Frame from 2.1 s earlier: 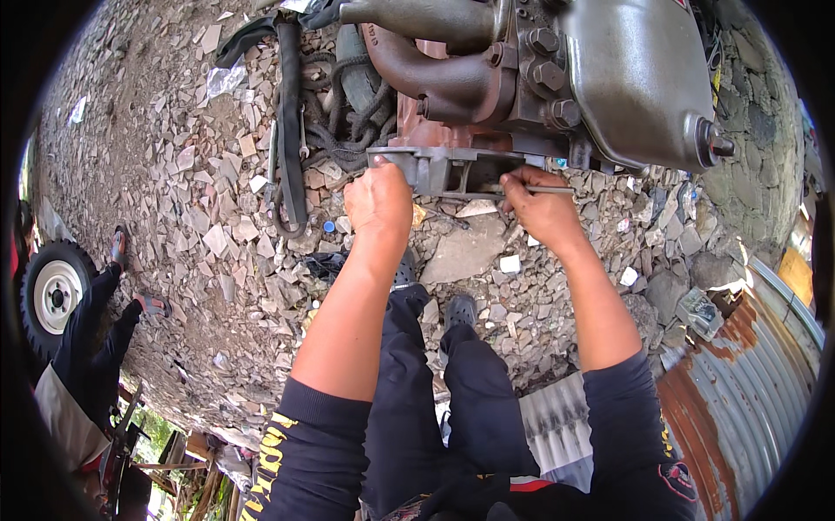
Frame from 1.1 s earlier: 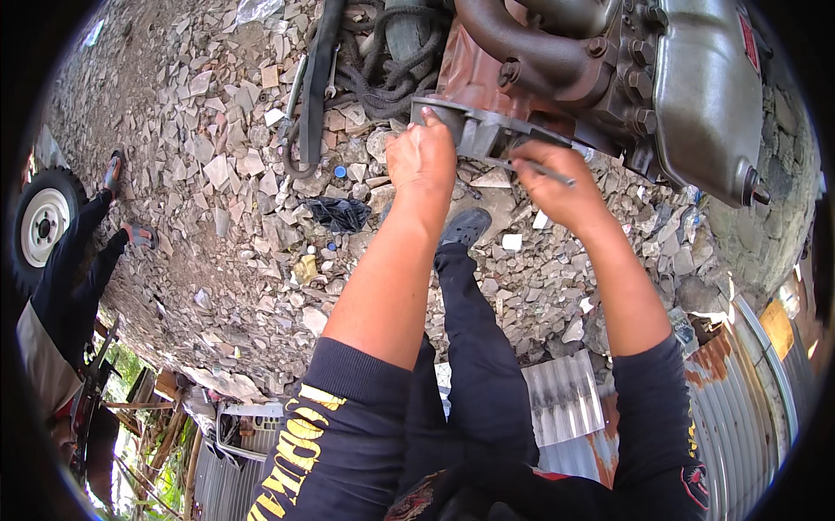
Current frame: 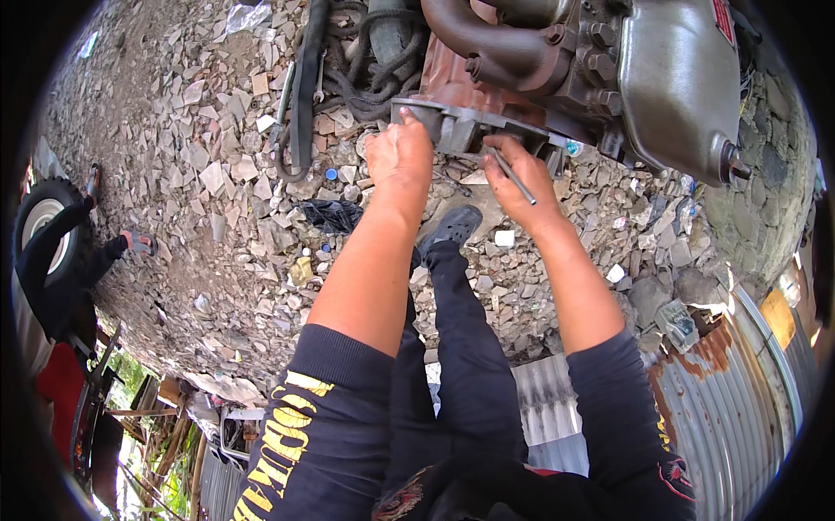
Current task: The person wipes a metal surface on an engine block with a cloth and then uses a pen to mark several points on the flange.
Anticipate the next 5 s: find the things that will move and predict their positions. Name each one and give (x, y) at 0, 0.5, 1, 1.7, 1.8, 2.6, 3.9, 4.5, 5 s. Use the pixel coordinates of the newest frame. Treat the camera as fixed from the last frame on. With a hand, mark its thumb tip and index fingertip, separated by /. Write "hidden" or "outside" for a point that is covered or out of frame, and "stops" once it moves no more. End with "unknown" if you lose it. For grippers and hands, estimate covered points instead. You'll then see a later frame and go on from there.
thin silver-handled brush (pen-like): (510, 175) (523, 175) (513, 164) (525, 164) (521, 171) (513, 174) (520, 170) (508, 171) (502, 188)
right hand: (488, 156)/(490, 152) (498, 155)/(502, 150) (493, 154)/(493, 139) (511, 147)/(495, 153) (510, 156)/(495, 161) (491, 153)/(488, 148) (491, 156)/(486, 158) (486, 153)/(492, 147) (489, 169)/(491, 161)

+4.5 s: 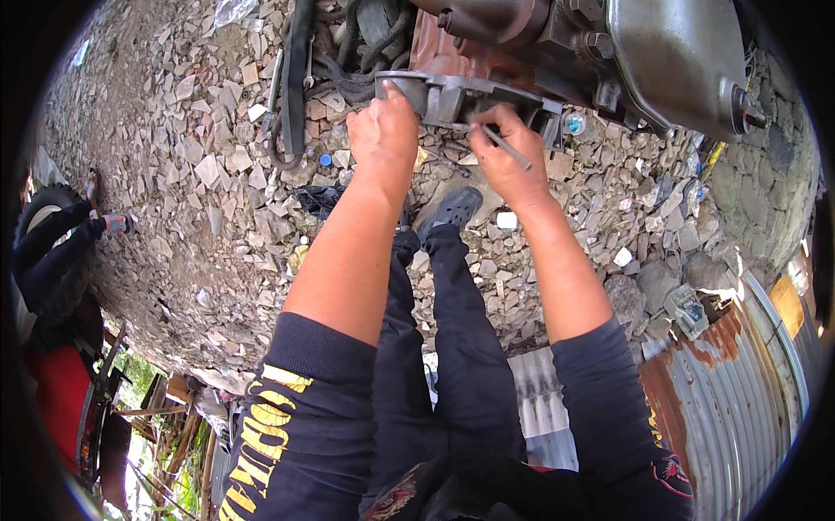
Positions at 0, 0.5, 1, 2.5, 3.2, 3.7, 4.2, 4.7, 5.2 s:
thin silver-handled brush (pen-like): (501, 143) (495, 161) (518, 153) (563, 147) (567, 152) (574, 159) (572, 164) (558, 165) (565, 160)
left hand: (398, 92)/(385, 109) (393, 94)/(378, 108) (393, 96)/(374, 114) (396, 117)/(368, 100) (393, 102)/(370, 107) (394, 110)/(367, 100) (394, 117)/(364, 94) (391, 119)/(362, 87) (384, 116)/(356, 82)
right hand: (476, 125)/(483, 119) (479, 141)/(481, 133) (491, 129)/(490, 127) (541, 137)/(541, 136) (544, 140)/(547, 132) (555, 149)/(546, 146) (543, 148)/(532, 143) (538, 141)/(533, 131) (546, 135)/(544, 138)

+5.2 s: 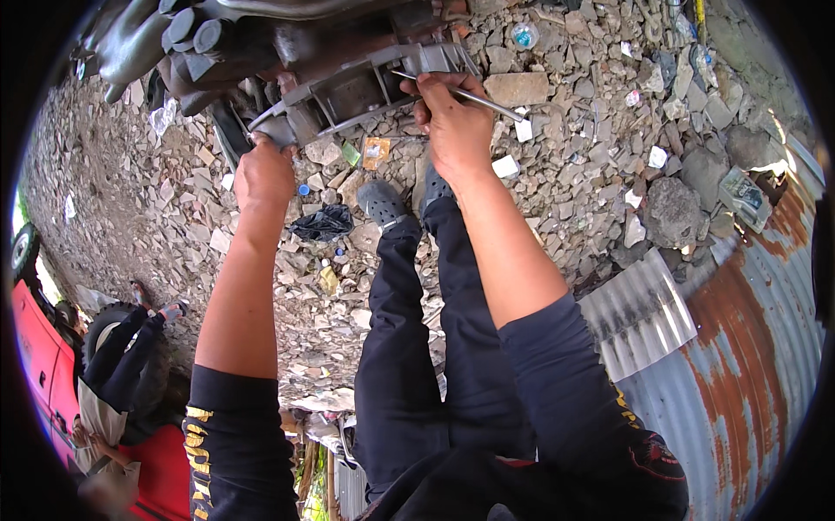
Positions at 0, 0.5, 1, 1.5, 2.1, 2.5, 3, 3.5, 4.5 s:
thin silver-handled brush (pen-like): (463, 94) (439, 121) (446, 114) (440, 110) (448, 118) (438, 116) (440, 132) (391, 121) (310, 212)
left hand: (288, 149)/(254, 135) (285, 150)/(254, 137) (285, 150)/(253, 137) (287, 149)/(254, 134) (288, 149)/(253, 137) (288, 150)/(253, 136) (297, 148)/(260, 138) (301, 142)/(269, 129) (330, 246)/(322, 234)
right hand: (420, 80)/(424, 84) (400, 96)/(409, 94) (404, 91)/(408, 92) (404, 86)/(408, 87) (401, 92)/(407, 93) (406, 94)/(410, 92) (409, 112)/(416, 110) (374, 110)/(381, 105) (313, 182)/(317, 174)

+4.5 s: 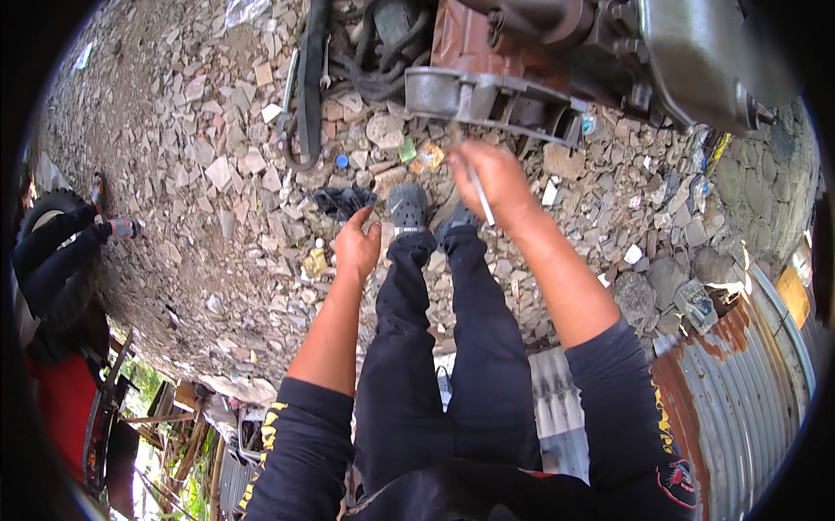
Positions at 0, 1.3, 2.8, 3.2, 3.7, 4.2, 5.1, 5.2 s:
thin silver-handled brush (pen-like): (474, 180) (528, 171) stops
dark green cloth: (637, 103) (637, 103) (665, 133) (607, 192) (513, 106) (509, 134) (490, 102) (491, 102)
left hand: (377, 225)/(367, 210) (369, 72)/(368, 56) (366, 68)/(355, 48) (384, 60)/(387, 38) (369, 86)/(381, 54) (458, 113)/(455, 99) (381, 104)/(353, 86) (382, 105)/(359, 86)
right hand: (455, 154)/(453, 150) (533, 182)/(531, 180) (711, 155)/(710, 144) (646, 176)/(657, 164) (467, 100)/(445, 81) (487, 121)/(478, 113) (466, 98)/(472, 75) (471, 94)/(477, 81)

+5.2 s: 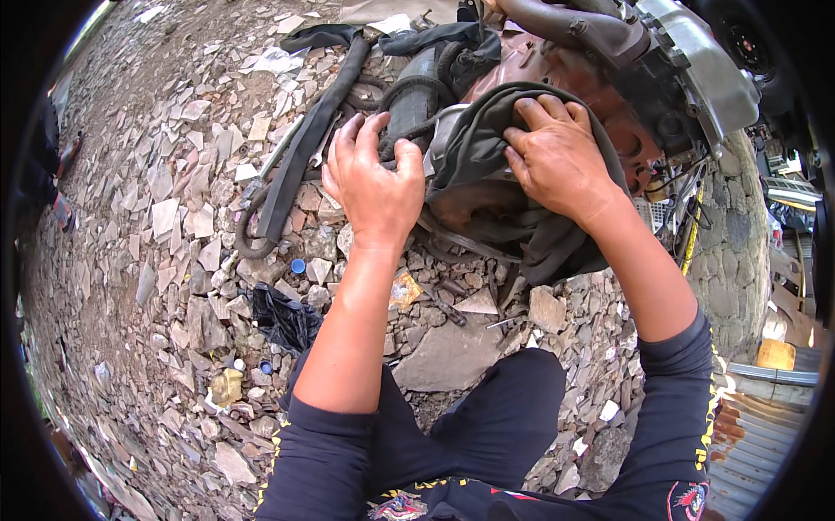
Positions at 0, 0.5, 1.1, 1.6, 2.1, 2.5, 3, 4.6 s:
dark green cloth: (528, 169) (526, 179) (522, 207) (542, 224) (564, 226) (557, 235) (541, 231) (585, 242)
left hand: (403, 144)/(382, 118) (369, 125)/(369, 113) (337, 126)/(342, 117) (341, 121)/(351, 112) (374, 122)/(384, 116) (404, 131)/(412, 125) (397, 128)/(405, 123) (391, 129)/(397, 123)
right hand: (511, 152)/(516, 142) (463, 161)/(459, 128) (506, 168)/(504, 141) (556, 214)/(552, 182) (577, 205)/(567, 177) (553, 179)/(555, 177) (551, 173)/(545, 162) (623, 203)/(601, 195)

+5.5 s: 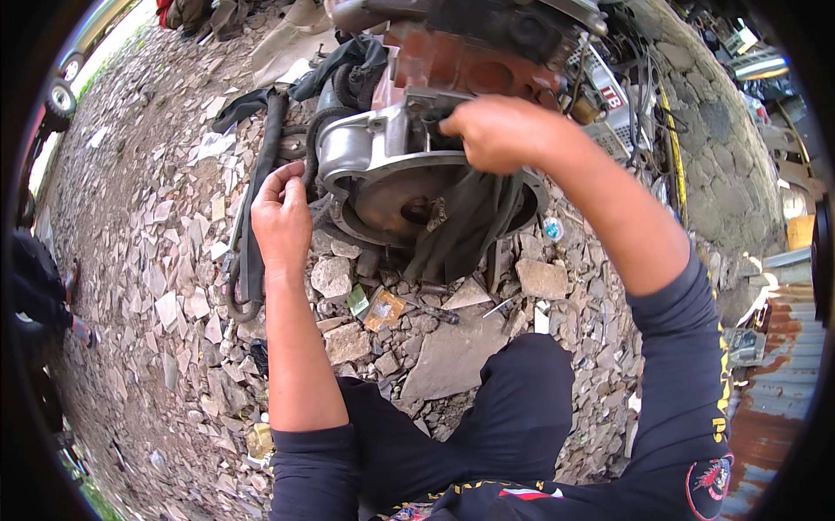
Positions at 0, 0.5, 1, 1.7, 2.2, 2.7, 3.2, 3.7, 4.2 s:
dark green cloth: (472, 208) (488, 207) (470, 209) (453, 215) (444, 216) (443, 223) (479, 228) (504, 230) (513, 219)
right hand: (477, 142)/(449, 136) (531, 122)/(503, 117) (495, 132)/(503, 140) (485, 129)/(453, 128) (476, 138)/(454, 147) (456, 159)/(458, 143) (514, 165)/(508, 148) (526, 153)/(511, 145) (559, 143)/(540, 131)

